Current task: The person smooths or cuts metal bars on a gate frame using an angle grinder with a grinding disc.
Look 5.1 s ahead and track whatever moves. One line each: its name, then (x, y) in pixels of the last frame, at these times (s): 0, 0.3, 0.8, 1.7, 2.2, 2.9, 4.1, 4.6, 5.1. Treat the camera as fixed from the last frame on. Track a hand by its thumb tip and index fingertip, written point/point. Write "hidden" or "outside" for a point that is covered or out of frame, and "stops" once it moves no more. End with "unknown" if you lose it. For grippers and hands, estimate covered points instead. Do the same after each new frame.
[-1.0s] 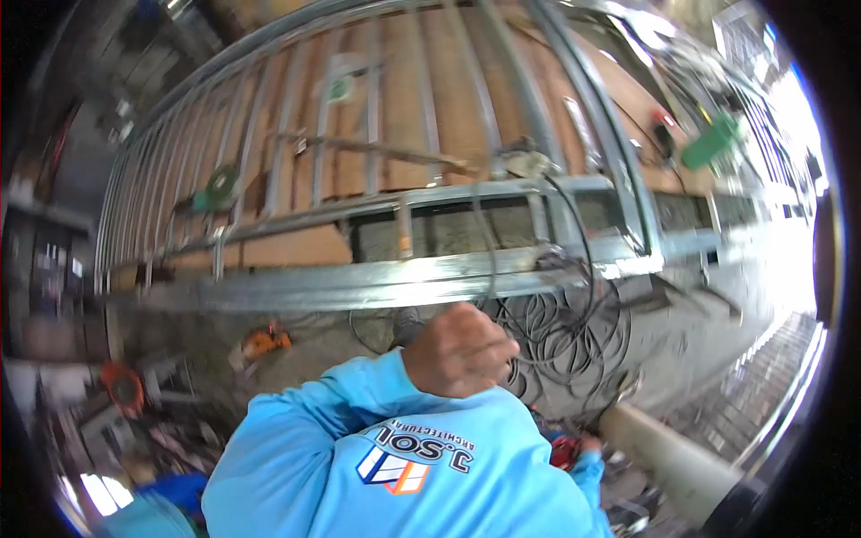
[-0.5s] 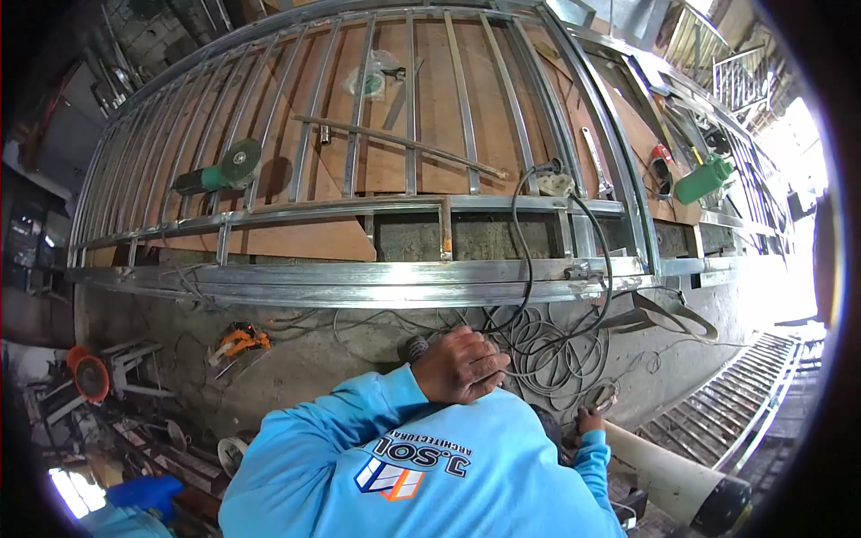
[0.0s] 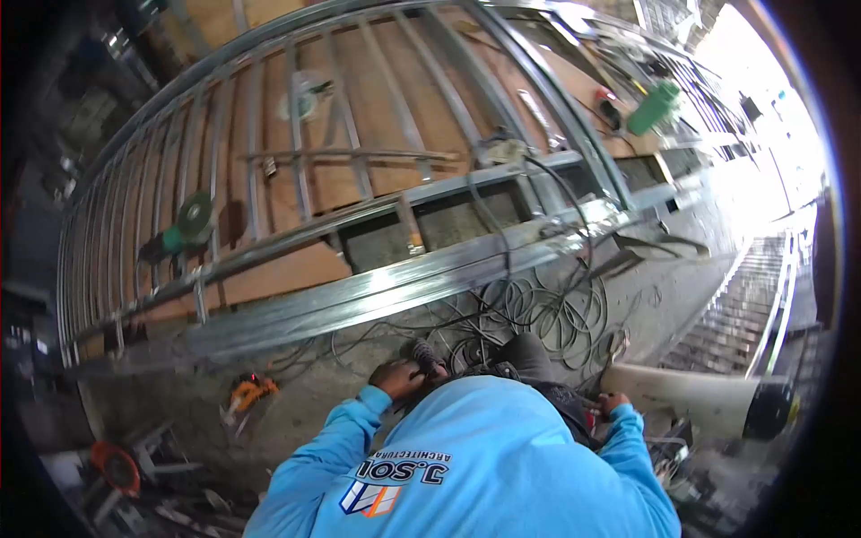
black welding electrode holder with cable: hidden (676, 226) (677, 218) (676, 234) (683, 238) (689, 239) (706, 238) (698, 221) (678, 232)
left hand: (420, 378)/(415, 373) (398, 381)/(389, 383) (519, 284)/(507, 291) (489, 435)/(476, 435) (482, 442)/(475, 440) (495, 424)/(485, 423) (520, 285)/(512, 288) (549, 251)/(541, 255) (509, 353)/(501, 358)
right hand: (597, 399)/(601, 395) (621, 354)/(623, 352) (650, 222)/(648, 222) (659, 230)/(661, 229) (656, 226)/(658, 224) (661, 224)/(663, 223) (690, 241)/(691, 248) (686, 227)/(690, 229) (669, 238)/(664, 233)

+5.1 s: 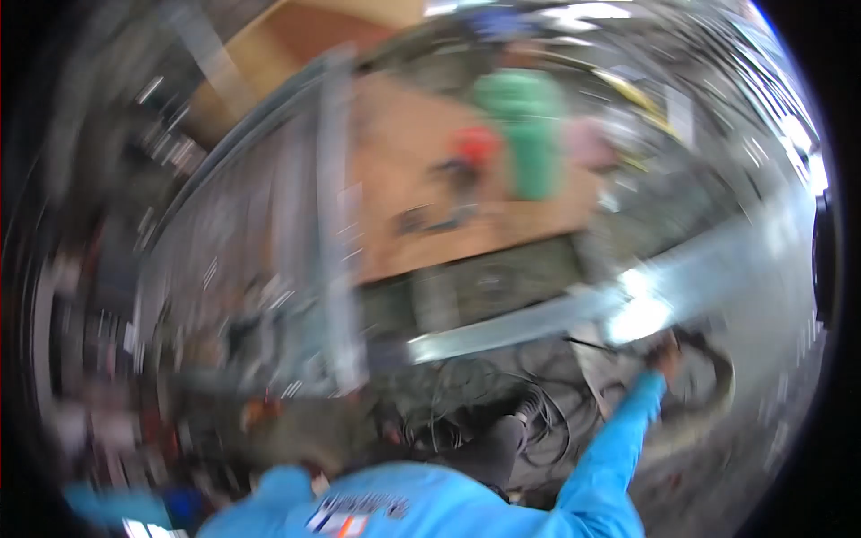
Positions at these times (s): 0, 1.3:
black welding electrode holder with cable: (677, 340) (211, 401)
left hand: (323, 445)/(326, 445) (219, 366)/(210, 345)
right hand: (669, 342)/(666, 331) (210, 424)/(218, 404)

